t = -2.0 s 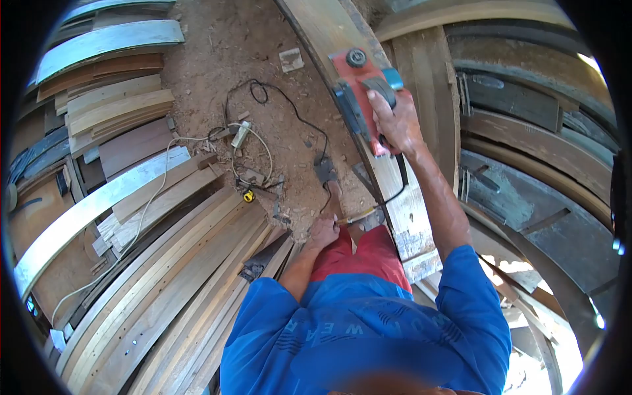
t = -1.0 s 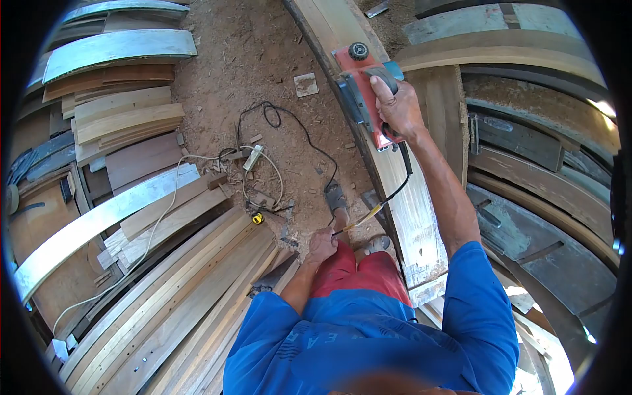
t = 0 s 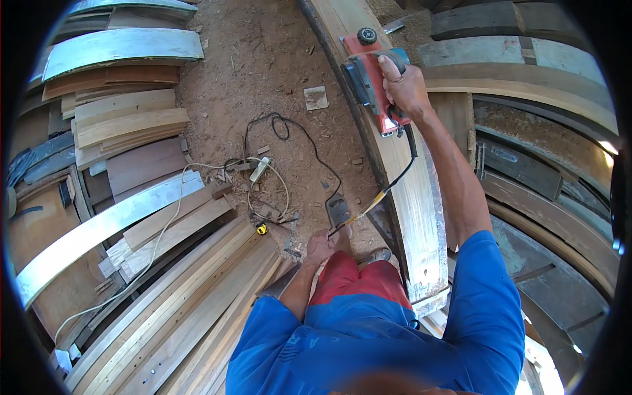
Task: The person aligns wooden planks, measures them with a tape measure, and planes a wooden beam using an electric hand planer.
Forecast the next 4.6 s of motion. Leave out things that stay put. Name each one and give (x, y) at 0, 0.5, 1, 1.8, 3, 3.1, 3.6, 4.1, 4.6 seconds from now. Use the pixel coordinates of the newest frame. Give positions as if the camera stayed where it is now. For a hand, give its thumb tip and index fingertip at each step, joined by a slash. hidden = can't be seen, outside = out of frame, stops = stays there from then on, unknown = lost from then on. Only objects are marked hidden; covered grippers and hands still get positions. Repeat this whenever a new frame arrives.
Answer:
red electric hand planer: (375, 79) (366, 60) (355, 37) outside outside outside outside outside outside
black power cord with yellow tape: (370, 205) (365, 190) (354, 175) (309, 137) (298, 97) (296, 90) (290, 74) (281, 56) (274, 37)
left hand: (331, 241)/(327, 236) (320, 231)/(318, 226) (297, 220)/(296, 217) (224, 159)/(222, 160) (227, 118)/(224, 121) (225, 112)/(222, 115) (223, 98)/(220, 101) (214, 83)/(211, 87) (208, 64)/(205, 68)
right hand: (380, 58)/(383, 81) (369, 36)/(376, 62) (355, 15)/(364, 39) outside outside outside outside outside outside

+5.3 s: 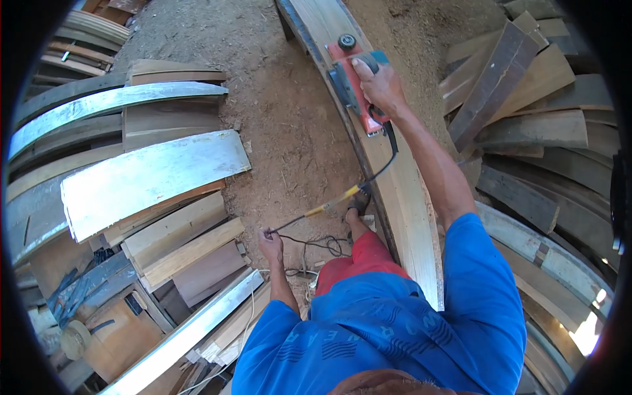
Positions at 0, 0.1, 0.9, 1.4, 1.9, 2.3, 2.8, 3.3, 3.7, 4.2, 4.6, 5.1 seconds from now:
red electric hand planer: (357, 84) (354, 77) (322, 21) outside outside outside outside outside (378, 28) (447, 242) (415, 335) (386, 369)
black power cord with yellow tape: (333, 201) (330, 197) (360, 155) stops
left hand: (273, 229)/(269, 230) (270, 223)/(267, 224) (284, 132)/(277, 130) (291, 34)/(296, 40) (290, 22)/(295, 30) (292, 25)/(293, 33) (292, 24)/(292, 34) (292, 27)/(294, 37) (289, 23)/(293, 36) (364, 135)/(376, 110) (387, 252)/(408, 241) (400, 308)/(420, 309)
right hand: (353, 61)/(363, 81) (349, 55)/(361, 74) (317, 2)/(328, 19) outside outside outside outside outside (405, 22)/(392, 33) (468, 260)/(458, 249) (423, 344)/(416, 337) (390, 374)/(385, 370)

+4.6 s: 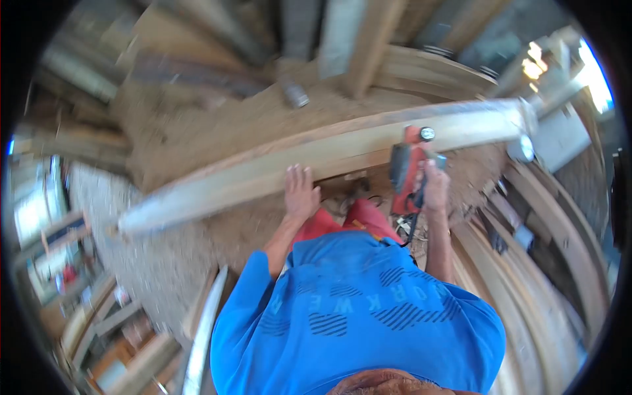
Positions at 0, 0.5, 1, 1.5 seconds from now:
red electric hand planer: (413, 170) (481, 199) (509, 211) (548, 168)
left hand: (317, 190)/(306, 169) (403, 170)/(411, 144) (470, 141)/(478, 122) (472, 118)/(468, 104)
right hand: (429, 160)/(420, 166) (493, 194)/(484, 200) (523, 212)/(514, 213) (553, 166)/(546, 168)

